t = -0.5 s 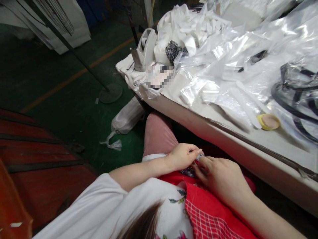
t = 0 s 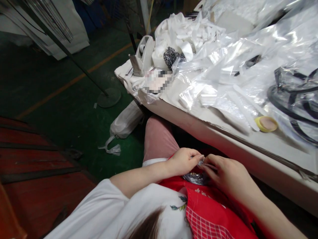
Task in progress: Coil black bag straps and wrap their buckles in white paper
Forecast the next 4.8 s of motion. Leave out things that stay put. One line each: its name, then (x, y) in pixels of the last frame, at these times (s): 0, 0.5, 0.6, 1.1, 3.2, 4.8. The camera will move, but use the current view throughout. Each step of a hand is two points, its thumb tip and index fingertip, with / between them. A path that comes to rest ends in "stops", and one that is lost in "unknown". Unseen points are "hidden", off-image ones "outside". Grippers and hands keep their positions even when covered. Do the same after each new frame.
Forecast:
black strap in clear plastic sleeve: (197, 176) (204, 180) (204, 178) (206, 180) hidden hidden
white paper strip: (207, 165) (208, 161) (206, 155) (211, 160) hidden hidden
left hand: (202, 156)/(204, 162) (209, 163)/(204, 172) (209, 163)/(205, 170) (213, 161)/(207, 170) unknown
right hand: (207, 168)/(210, 172) (203, 152)/(203, 160) (204, 153)/(204, 160) (219, 156)/(213, 160) (282, 126)/(278, 130) (287, 125)/(282, 113)

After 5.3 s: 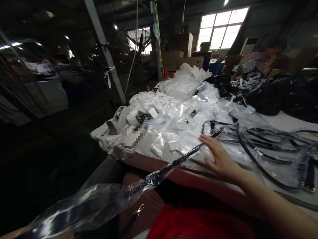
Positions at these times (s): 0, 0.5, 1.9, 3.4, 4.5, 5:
black strap in clear plastic sleeve: hidden (141, 202) (172, 207) (169, 203) (167, 186) (163, 194)
right hand: (208, 155)/(200, 138) outside (186, 202)/(191, 211) (182, 201)/(184, 203) (170, 200)/(171, 204) (169, 202)/(162, 195)

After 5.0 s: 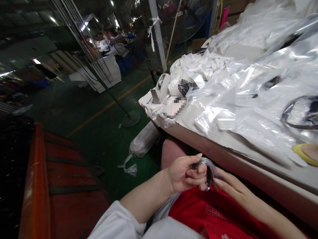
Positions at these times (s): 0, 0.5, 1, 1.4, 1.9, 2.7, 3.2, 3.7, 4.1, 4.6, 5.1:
black strap in clear plastic sleeve: (208, 170) (224, 169) (206, 164) (227, 171) (203, 170) (206, 158) (205, 161) (223, 180) (220, 176) (220, 169) (224, 166)
left hand: (201, 154)/(200, 173) (211, 162)/(215, 166) (195, 137)/(216, 151) (221, 168)/(219, 190) (195, 144)/(207, 141) (187, 133)/(193, 160) (184, 129)/(198, 132) (233, 194)/(214, 191) (224, 163)/(222, 189) (215, 152)/(224, 167) (215, 146)/(231, 163)
right hand: (213, 180)/(203, 169) (239, 184)/(231, 195) (201, 196)/(199, 203) (254, 177)/(245, 163) (208, 220)/(201, 226) (223, 186)/(216, 168) (216, 202)/(207, 199) (236, 186)/(231, 189) (236, 175)/(223, 177) (228, 181)/(214, 174) (237, 173)/(220, 174)

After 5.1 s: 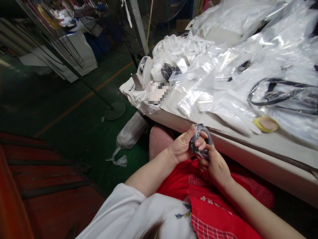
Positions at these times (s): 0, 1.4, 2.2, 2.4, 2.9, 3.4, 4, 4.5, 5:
black strap in clear plastic sleeve: (201, 141) (215, 172) (209, 175) (207, 178) (207, 174) (208, 175) stops
left hand: (194, 124)/(206, 137) (217, 159)/(217, 155) (210, 162)/(213, 165) (209, 163)/(212, 166) (208, 159)/(213, 162) (208, 160)/(214, 163) (208, 162)/(214, 165) (207, 162)/(211, 164) (210, 162)/(215, 164)
right hand: (211, 145)/(198, 149) (215, 166)/(211, 167) (205, 170)/(206, 172) (207, 177)/(205, 171) (239, 112)/(237, 114) (220, 175)/(226, 180) (209, 185)/(211, 185) (207, 178)/(210, 182) (211, 182)/(211, 179)

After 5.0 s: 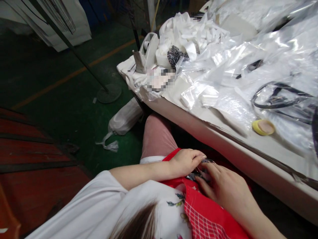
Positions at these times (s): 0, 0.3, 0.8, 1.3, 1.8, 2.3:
black strap in clear plastic sleeve: (200, 170) (201, 171) (206, 180) (204, 179) (202, 179) (207, 181)
white paper strip: hidden (212, 179) (206, 158) (213, 159) (209, 156) (216, 163)
left hand: (205, 157)/(208, 159) (206, 157)/(210, 159) (210, 167)/(205, 172) (215, 161)/(209, 166) (211, 157)/(204, 167) (213, 157)/(208, 161)
right hand: (202, 175)/(203, 172) (208, 175)/(210, 179) (211, 164)/(211, 167) (212, 155)/(209, 156) (215, 162)/(208, 154) (222, 154)/(219, 165)

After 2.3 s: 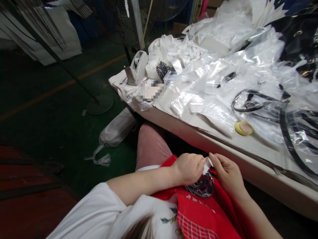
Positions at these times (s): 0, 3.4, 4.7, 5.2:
black strap in clear plastic sleeve: hidden (186, 149) (199, 161) (202, 162)
right hand: (211, 156)/(211, 167) outside/(295, 160) (208, 158)/(205, 164) (204, 168)/(199, 164)

